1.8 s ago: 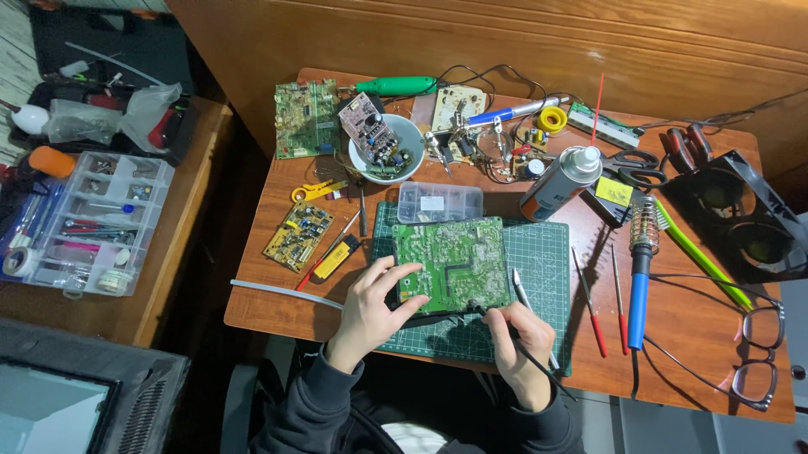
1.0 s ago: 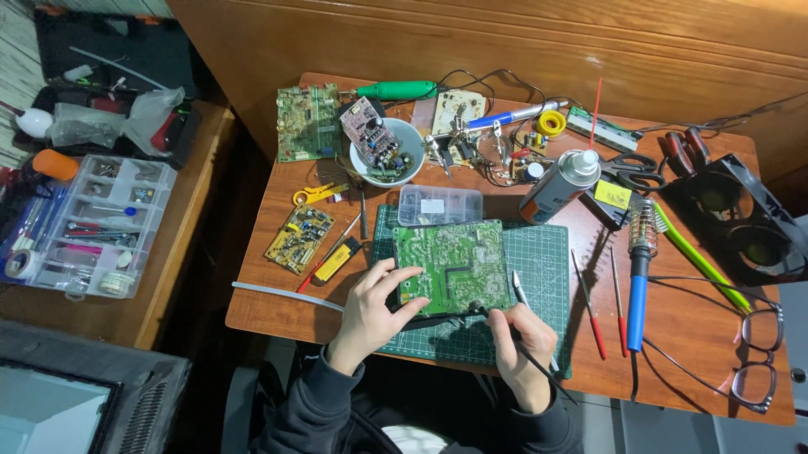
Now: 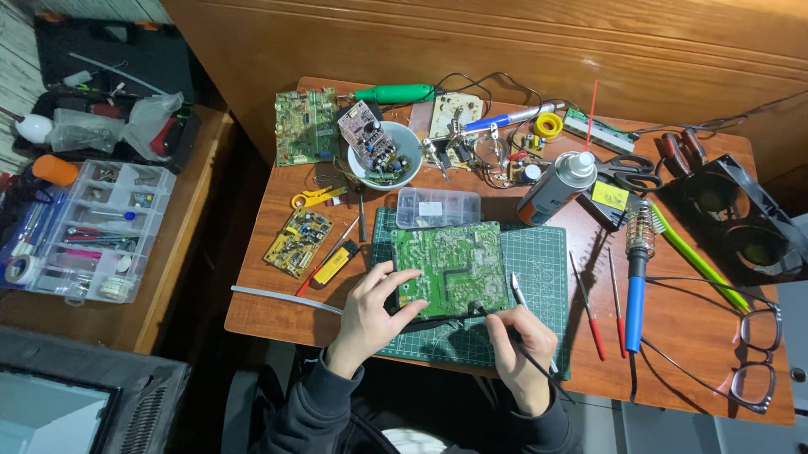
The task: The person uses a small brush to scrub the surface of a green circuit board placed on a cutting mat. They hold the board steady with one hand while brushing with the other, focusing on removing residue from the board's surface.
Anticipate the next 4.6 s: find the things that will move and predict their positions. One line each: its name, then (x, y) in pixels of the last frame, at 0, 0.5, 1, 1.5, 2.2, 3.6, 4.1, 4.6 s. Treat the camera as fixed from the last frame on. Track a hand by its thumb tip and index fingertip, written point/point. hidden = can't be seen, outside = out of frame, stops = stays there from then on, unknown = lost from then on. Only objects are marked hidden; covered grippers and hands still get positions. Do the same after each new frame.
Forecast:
right hand: (491, 315)/(490, 331) (487, 314)/(489, 332) (487, 314)/(492, 334) (487, 314)/(494, 338) (484, 316)/(494, 340) (510, 314)/(485, 326) (503, 309)/(490, 313) (490, 311)/(485, 329)

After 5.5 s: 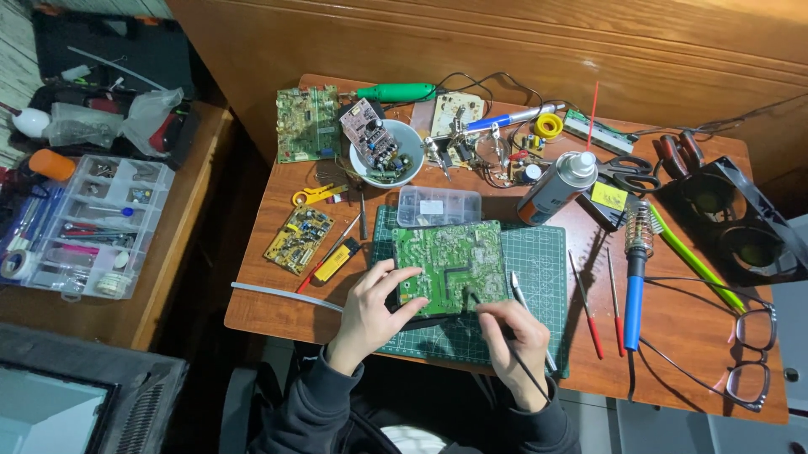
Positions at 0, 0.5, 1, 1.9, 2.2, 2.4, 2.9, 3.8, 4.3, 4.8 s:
right hand: (484, 313)/(476, 314) (484, 314)/(482, 332) (487, 312)/(480, 329) stops

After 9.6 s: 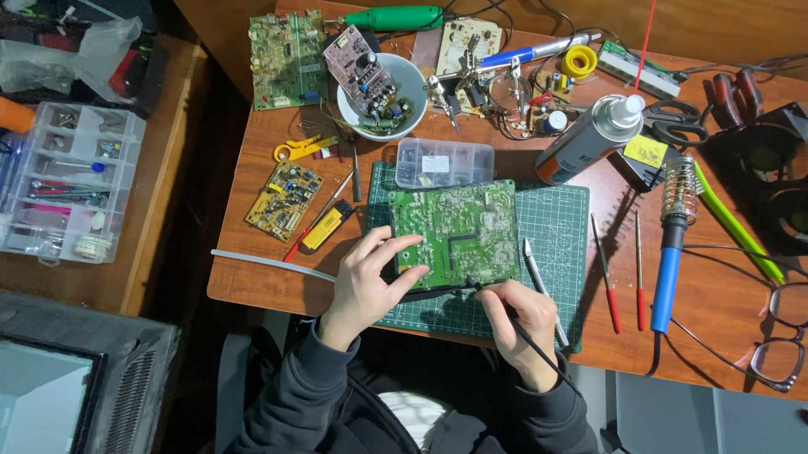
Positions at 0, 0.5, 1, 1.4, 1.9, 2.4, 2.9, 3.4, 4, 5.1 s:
thin black brush: (524, 334) (532, 340) (548, 340) (546, 339) (551, 338) (536, 333) (513, 317) (526, 321) (516, 318) (507, 319)
right hand: (485, 290)/(479, 302) (499, 290)/(484, 299) (512, 291)/(494, 313) (524, 292)/(503, 283) (536, 296)/(499, 299) (514, 293)/(485, 303) (488, 291)/(487, 277) (522, 291)/(497, 289) (513, 292)/(485, 292) (491, 293)/(480, 288)

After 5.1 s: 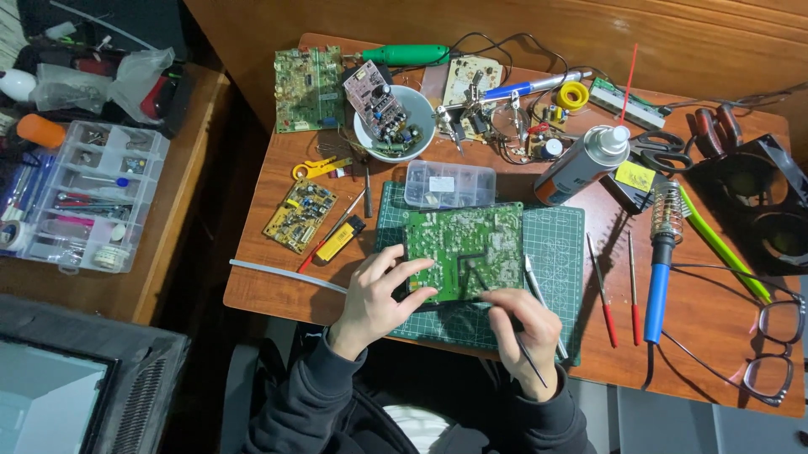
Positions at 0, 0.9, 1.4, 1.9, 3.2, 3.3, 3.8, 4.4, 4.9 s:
thin black brush: (509, 328) (508, 312) (499, 327) (498, 327) (507, 340) (507, 343) (514, 347) (521, 350) (520, 344)
right hand: (494, 304)/(483, 299) (489, 300)/(493, 280) (484, 312)/(472, 298) (484, 315)/(471, 302) (470, 326)/(475, 318) (471, 327)/(476, 322) (482, 316)/(489, 332) (489, 309)/(486, 331) (492, 306)/(488, 327)

